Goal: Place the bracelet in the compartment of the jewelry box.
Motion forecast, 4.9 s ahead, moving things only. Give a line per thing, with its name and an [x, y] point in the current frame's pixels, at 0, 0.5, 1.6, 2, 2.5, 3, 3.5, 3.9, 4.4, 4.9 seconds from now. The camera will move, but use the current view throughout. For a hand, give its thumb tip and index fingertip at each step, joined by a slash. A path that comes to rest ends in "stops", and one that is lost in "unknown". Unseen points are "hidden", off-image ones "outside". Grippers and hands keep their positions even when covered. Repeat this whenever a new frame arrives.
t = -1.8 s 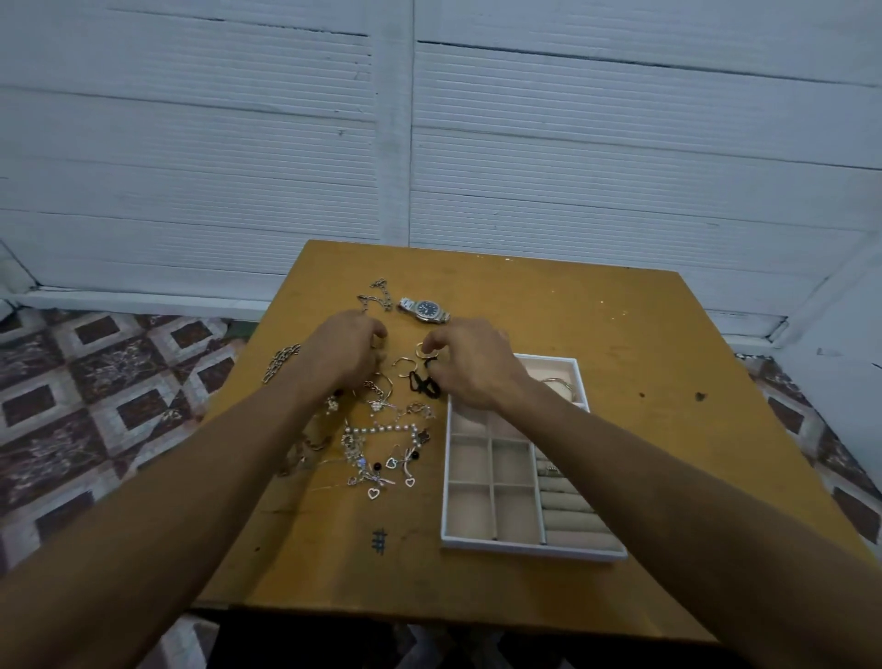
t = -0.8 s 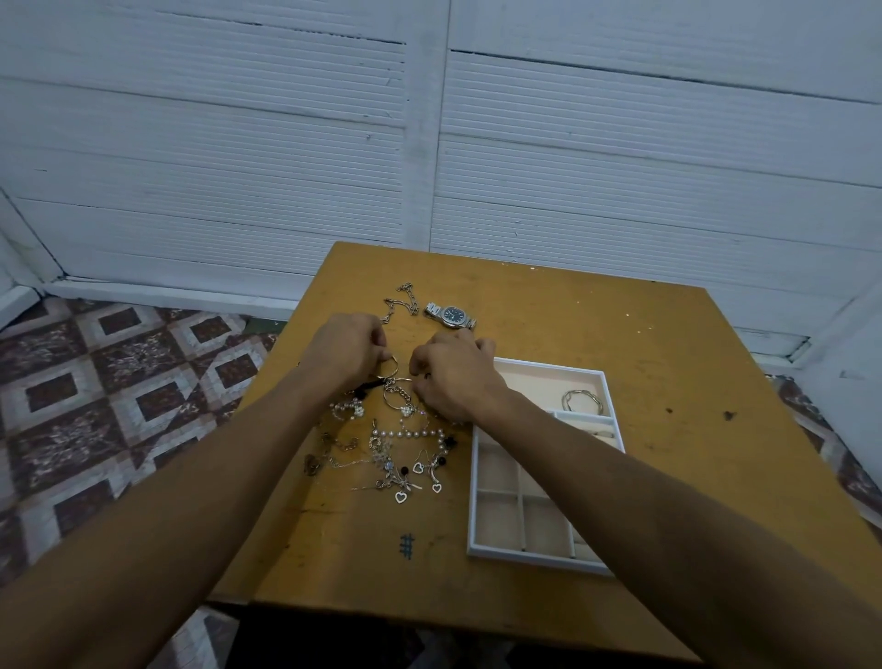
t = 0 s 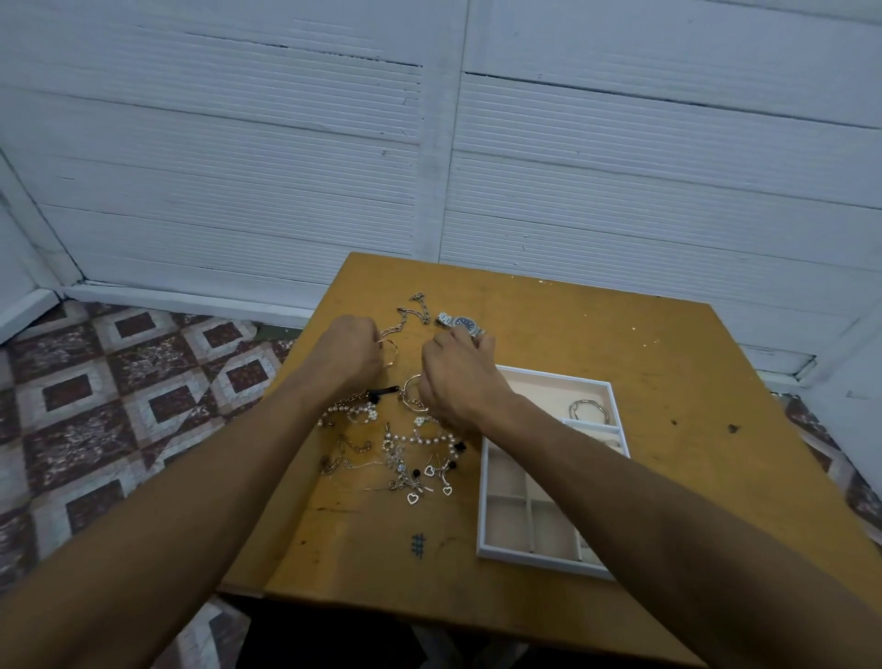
thin metal hoop bracelet: [415, 392] [430, 381] [429, 381] [421, 372] [428, 375] [429, 366] [443, 369] [470, 357] [489, 347] [498, 347]
left hand: [375, 339]/[374, 346] [381, 335]/[380, 345] [384, 329]/[382, 336] [382, 327]/[379, 336] [379, 346]/[379, 353] [415, 382]/[414, 377] [420, 373]/[418, 383] [399, 402]/[393, 408] [400, 366]/[397, 344] [396, 335]/[387, 346]
right hand: [422, 367]/[430, 358] [436, 365]/[434, 362] [448, 389]/[445, 393] [445, 389]/[444, 392] [451, 380]/[449, 380] [443, 372]/[442, 372] [457, 378]/[451, 385] [485, 368]/[481, 373] [502, 350]/[501, 358] [520, 346]/[518, 352]

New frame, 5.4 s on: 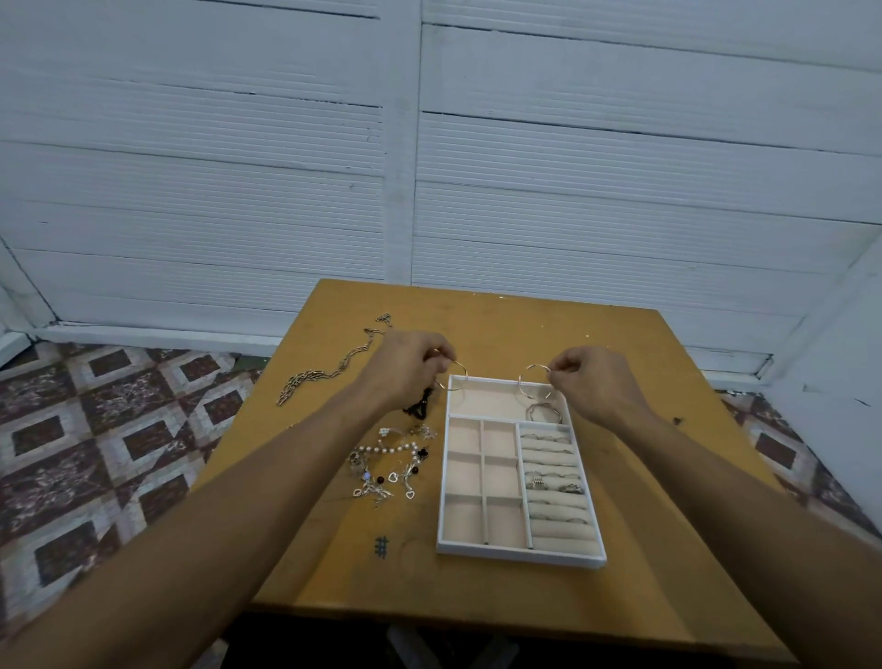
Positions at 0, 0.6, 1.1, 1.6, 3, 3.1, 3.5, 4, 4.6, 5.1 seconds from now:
thin metal hoop bracelet: [452, 377] [522, 389] [527, 398] [544, 407] hidden hidden hidden hidden hidden hidden
thin metal hoop bracelet: [536, 382] [541, 403] [540, 409] hidden hidden hidden hidden hidden hidden hidden
small gold hoop: [406, 389] [406, 389] [406, 389] [406, 389] [406, 389] [406, 389] [406, 391] [394, 395] [382, 387] [383, 391]
small gold hoop: [425, 377] [425, 377] [425, 377] [425, 377] [425, 377] [425, 377] [422, 380] [428, 379] [435, 389] [432, 394]
left hand: [442, 356]/[451, 356] [511, 370]/[517, 374] [520, 376]/[525, 383] [529, 388]/[537, 391] [401, 382]/[406, 377] [401, 386]/[408, 379] [404, 396]/[409, 380] [393, 393]/[393, 382] [370, 376]/[380, 377] [370, 380]/[381, 380]
right hand: [557, 373]/[545, 378] [561, 396]/[552, 402] [557, 396]/[551, 394] [581, 397]/[567, 403] [454, 373]/[446, 364] [433, 368]/[430, 360] [425, 378]/[415, 368] [427, 380]/[425, 370] [448, 371]/[433, 373] [437, 374]/[433, 379]

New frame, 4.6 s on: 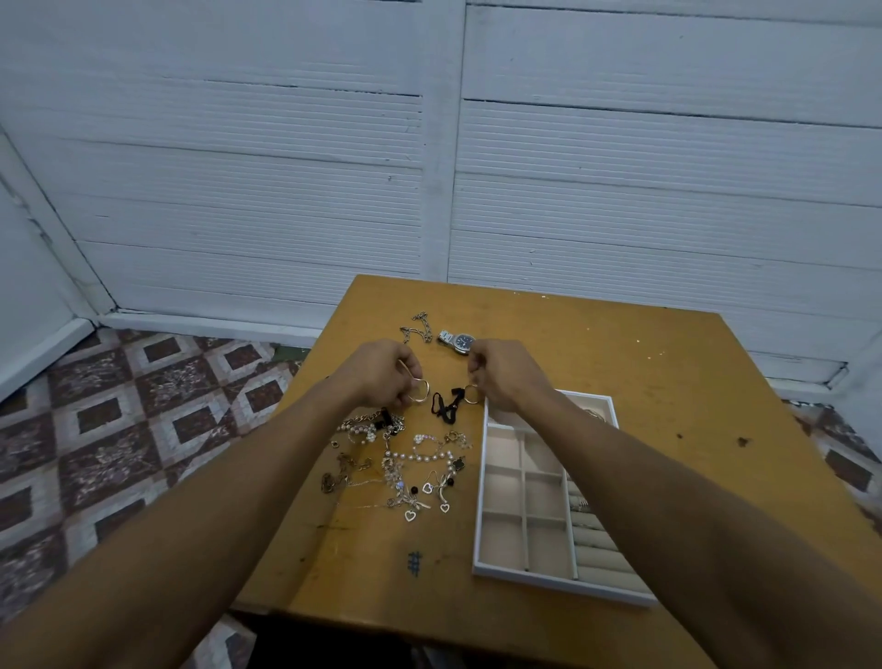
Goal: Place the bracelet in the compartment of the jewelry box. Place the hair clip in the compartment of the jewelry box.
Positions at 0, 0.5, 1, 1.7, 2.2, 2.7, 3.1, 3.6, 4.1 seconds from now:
small gold hoop: [418, 390] [419, 395] [413, 391] [502, 393] [559, 402] [592, 419] hidden hidden hidden
small gold hoop: [473, 395] [469, 400] [474, 375] [587, 408] [584, 421] hidden hidden hidden hidden
left hand: [406, 379]/[416, 381] [406, 383]/[417, 383] [400, 378]/[412, 382] [479, 373]/[497, 380] [545, 383]/[557, 390] [578, 399]/[586, 404] [590, 411]/[601, 416] [592, 406]/[593, 398] [486, 447]/[489, 430]
right hand: [487, 376]/[471, 378] [475, 379]/[471, 383] [479, 363]/[487, 358] [593, 397]/[587, 405] [600, 409]/[590, 412] [634, 406]/[616, 402] [637, 413]/[621, 408] [631, 420]/[616, 410] [510, 393]/[495, 376]

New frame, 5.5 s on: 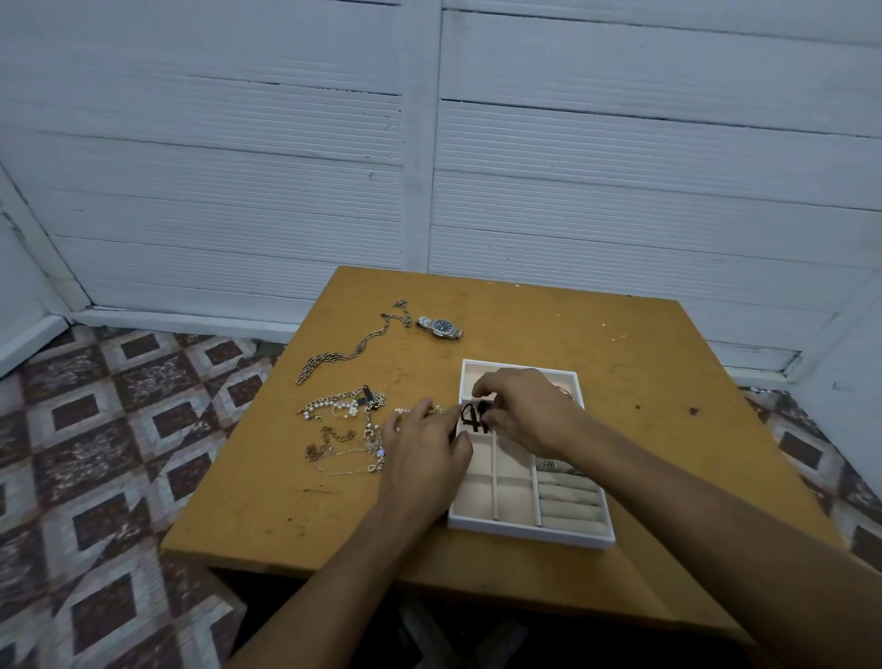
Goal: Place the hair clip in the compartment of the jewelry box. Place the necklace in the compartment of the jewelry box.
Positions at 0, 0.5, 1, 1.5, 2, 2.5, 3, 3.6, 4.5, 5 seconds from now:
small silver flower earring: hidden hidden hidden hidden hidden hidden [341, 394] [340, 391] [360, 409] [366, 407]
silver chain with pearls and charms: [340, 403] [340, 403] [340, 403] [340, 403] [321, 403] [323, 410] [332, 420] stops
left hand: [460, 422]/[458, 393] [460, 424]/[465, 397] [405, 433]/[407, 406] [286, 454]/[283, 424] [312, 421]/[313, 403] [337, 407]/[335, 400] [323, 387]/[324, 392] [323, 384]/[322, 396] [347, 392]/[349, 397] [355, 390]/[354, 395]
right hand: [484, 411]/[473, 396] [469, 412]/[453, 409] [448, 410]/[433, 407] [337, 411]/[342, 396] [335, 402]/[339, 404] [343, 393]/[346, 401] [353, 407]/[354, 388] [349, 396]/[350, 403] [399, 407]/[408, 402] [419, 392]/[416, 401]

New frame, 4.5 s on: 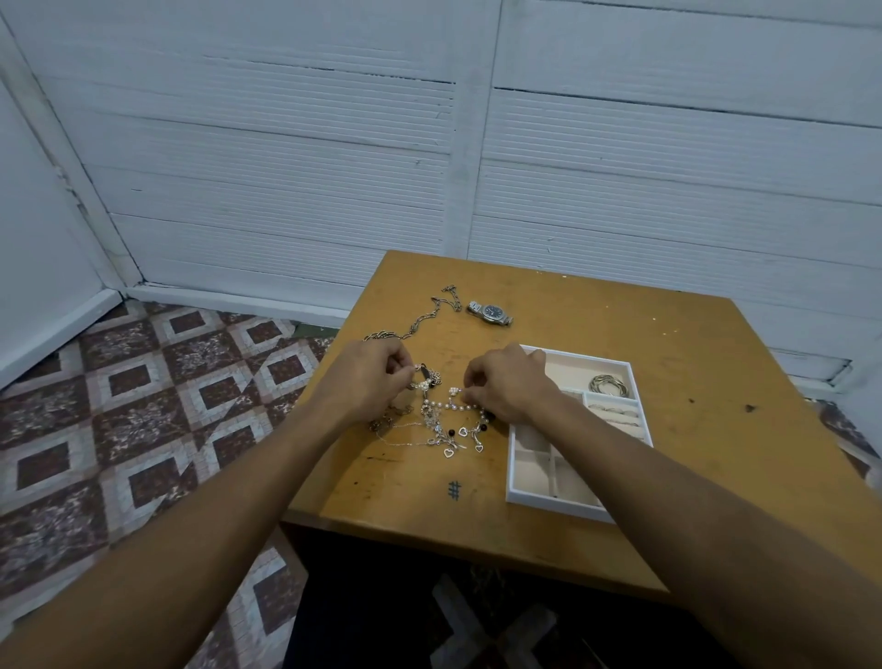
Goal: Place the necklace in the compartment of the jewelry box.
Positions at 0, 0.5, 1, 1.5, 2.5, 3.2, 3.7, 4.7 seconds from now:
small silver flower earring: [422, 385] [428, 383] [474, 388] [508, 395] [559, 407] hidden hidden hidden
small silver flower earring: [455, 392] [459, 385] [541, 390] [567, 407] [571, 413] hidden hidden hidden
pearl strand with black charms: [452, 406] [452, 406] [452, 406] [452, 406] [452, 406] [452, 406] [452, 406] [493, 376]
left hand: [410, 367]/[411, 372] [418, 366]/[416, 371] [462, 370]/[462, 374] [506, 376]/[506, 382] [554, 383]/[553, 389] [579, 394]/[581, 390] [464, 381]/[464, 371] [463, 375]/[475, 358]
right hand: [456, 386]/[464, 382] [476, 372]/[473, 381] [555, 371]/[551, 376] [587, 383]/[569, 387] [612, 390]/[594, 388] [624, 398]/[606, 396] [532, 381]/[520, 375] [497, 346]/[499, 354]

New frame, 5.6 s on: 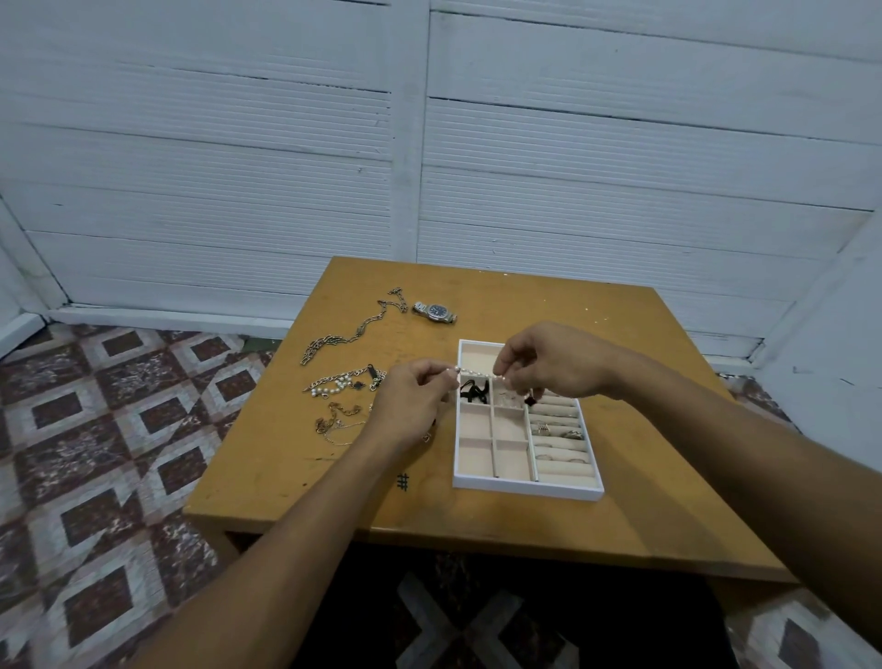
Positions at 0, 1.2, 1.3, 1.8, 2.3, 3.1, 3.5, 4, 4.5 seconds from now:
pearl strand with black charms: [475, 374] [464, 378] [462, 384] [472, 394] [472, 415] [475, 428] stops
silver chain with pearls and charms: [342, 381] [342, 381] [342, 381] [342, 381] [342, 381] [342, 381] [342, 381] [309, 385] [315, 375]
left hand: [452, 367]/[464, 371] [446, 371]/[464, 375] [448, 373]/[464, 372] [465, 377]/[480, 380] [464, 398]/[476, 400] [438, 394]/[447, 385] [336, 400]/[340, 380] [300, 419]/[298, 390] [308, 392]/[309, 368]
right hand: [507, 380]/[499, 377] [504, 386]/[495, 382] [507, 392]/[495, 392] [491, 373]/[470, 359] [480, 386]/[464, 368] [466, 392]/[455, 381] [409, 390]/[398, 383] [330, 378]/[332, 382] [339, 342]/[343, 350]

